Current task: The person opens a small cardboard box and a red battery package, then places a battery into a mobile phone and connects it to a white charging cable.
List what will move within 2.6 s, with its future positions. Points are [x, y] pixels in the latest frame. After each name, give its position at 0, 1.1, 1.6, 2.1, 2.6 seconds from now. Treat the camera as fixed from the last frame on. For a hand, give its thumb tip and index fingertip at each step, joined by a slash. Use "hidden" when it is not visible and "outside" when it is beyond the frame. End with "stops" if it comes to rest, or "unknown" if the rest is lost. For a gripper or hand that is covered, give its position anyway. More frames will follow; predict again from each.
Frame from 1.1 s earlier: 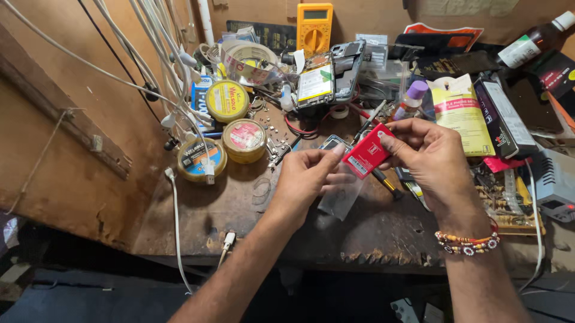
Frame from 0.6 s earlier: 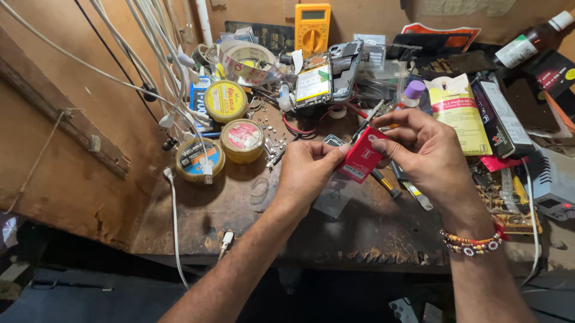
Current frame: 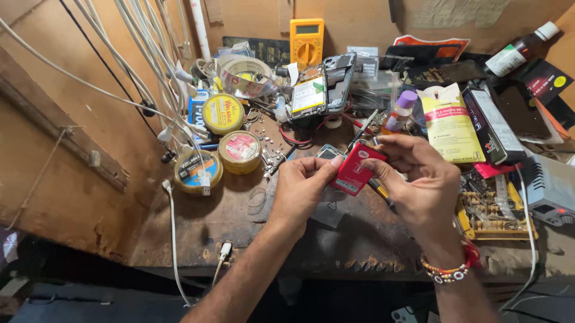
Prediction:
red phone battery: [358, 169] [354, 178] [351, 180] [348, 190] [349, 187]
left hand: [337, 159]/[342, 174] [341, 163]/[344, 175] [345, 152]/[346, 170] [345, 150]/[349, 167] [345, 156]/[355, 159]
right hand: [369, 162]/[381, 135] [372, 164]/[375, 154] [369, 165]/[375, 155] [381, 164]/[379, 159] [361, 189]/[369, 163]

